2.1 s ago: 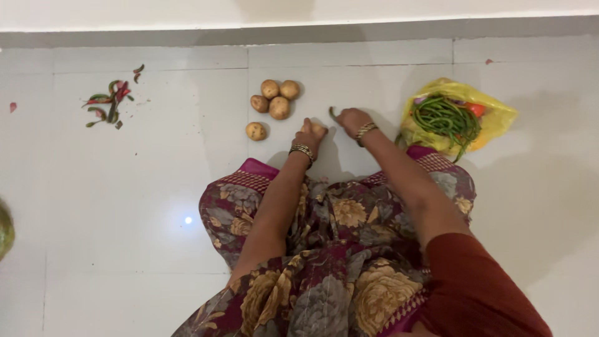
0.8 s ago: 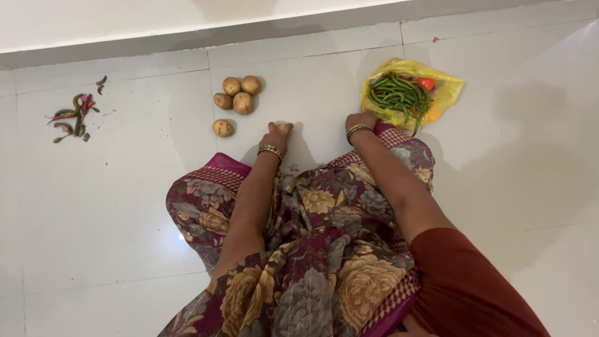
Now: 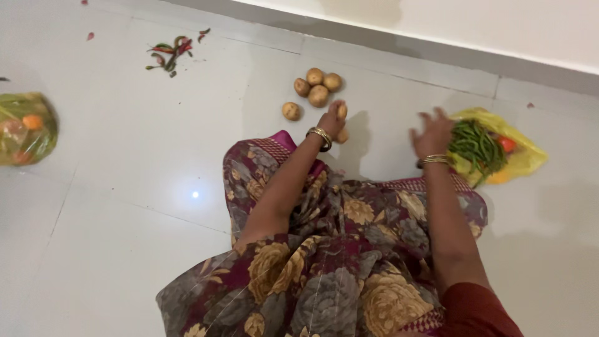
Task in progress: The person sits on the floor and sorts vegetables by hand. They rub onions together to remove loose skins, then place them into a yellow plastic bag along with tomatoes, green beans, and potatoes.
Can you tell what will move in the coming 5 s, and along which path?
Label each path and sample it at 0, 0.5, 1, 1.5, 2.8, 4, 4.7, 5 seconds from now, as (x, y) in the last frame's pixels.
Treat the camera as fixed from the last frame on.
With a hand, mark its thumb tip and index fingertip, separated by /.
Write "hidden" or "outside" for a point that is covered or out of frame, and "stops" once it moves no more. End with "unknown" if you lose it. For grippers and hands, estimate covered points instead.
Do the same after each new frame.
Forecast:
bunch of four potatoes: (317, 86) (318, 92) (332, 94) (382, 132) (423, 145) (436, 162) stops
large potato: (341, 111) (281, 99) (278, 101) (287, 107) (388, 157) (379, 105) (401, 133) (371, 103)
small potato: (291, 110) (298, 116) (298, 118) (298, 119) (388, 177) (393, 184) stops
left hand: (344, 120)/(343, 100) (291, 101)/(276, 90) (286, 112)/(276, 96) (298, 113)/(291, 101) (393, 161)/(386, 149) (370, 98)/(378, 91) (405, 136)/(404, 116) (357, 98)/(371, 94)
right hand: (413, 131)/(423, 113) (293, 103)/(296, 78) (311, 106)/(318, 90) (362, 149)/(364, 129) (400, 144)/(399, 135) (402, 123)/(409, 106) (417, 106)/(421, 87) (368, 127)/(369, 107)

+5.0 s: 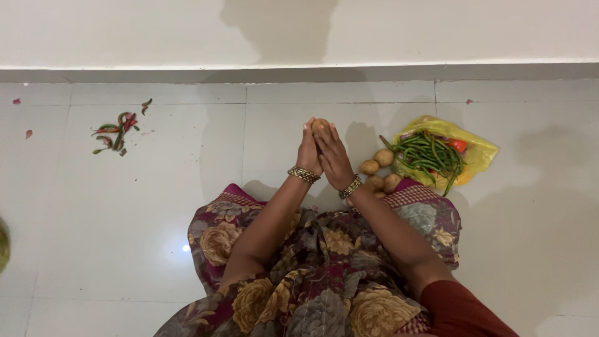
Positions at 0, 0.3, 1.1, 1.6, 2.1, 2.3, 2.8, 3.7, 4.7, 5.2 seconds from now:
large potato: (320, 127) (330, 141) (322, 135) (345, 145) (325, 135) (340, 146) (330, 138) (347, 150) (352, 151) (316, 131)
left hand: (307, 125)/(319, 119) (318, 133)/(334, 128) (314, 132)/(317, 124) (346, 144)/(349, 135) (307, 131)/(328, 128) (333, 137)/(344, 134) (313, 129)/(326, 124) (352, 152)/(343, 139) (353, 151)/(351, 137) (301, 128)/(315, 118)
right hand: (323, 149)/(318, 131) (329, 142)/(323, 127) (324, 152)/(323, 132) (353, 128)/(338, 122) (323, 151)/(318, 131) (337, 135)/(330, 129) (334, 143)/(338, 123) (354, 125)/(343, 138) (364, 126)/(364, 105) (320, 160)/(322, 137)

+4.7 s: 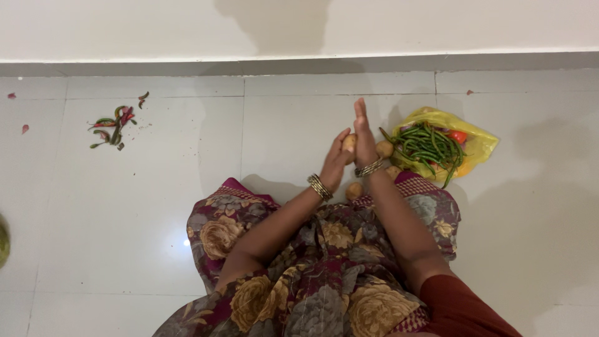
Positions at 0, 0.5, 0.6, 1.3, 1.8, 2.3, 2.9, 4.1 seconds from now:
large potato: (350, 145) (314, 125) (323, 129) (324, 134) (345, 147) (315, 123) (344, 143) (331, 131)
left hand: (351, 145)/(349, 130) (298, 122)/(312, 112) (308, 125)/(322, 116) (312, 125)/(326, 118) (344, 143)/(347, 132) (309, 121)/(309, 111) (343, 136)/(346, 131) (321, 129)/(327, 118)
right hand: (362, 119)/(362, 98) (318, 155)/(319, 132) (321, 146)/(324, 125) (327, 142)/(320, 125) (342, 124)/(335, 113) (321, 151)/(322, 129) (352, 124)/(337, 131) (334, 138)/(338, 117)

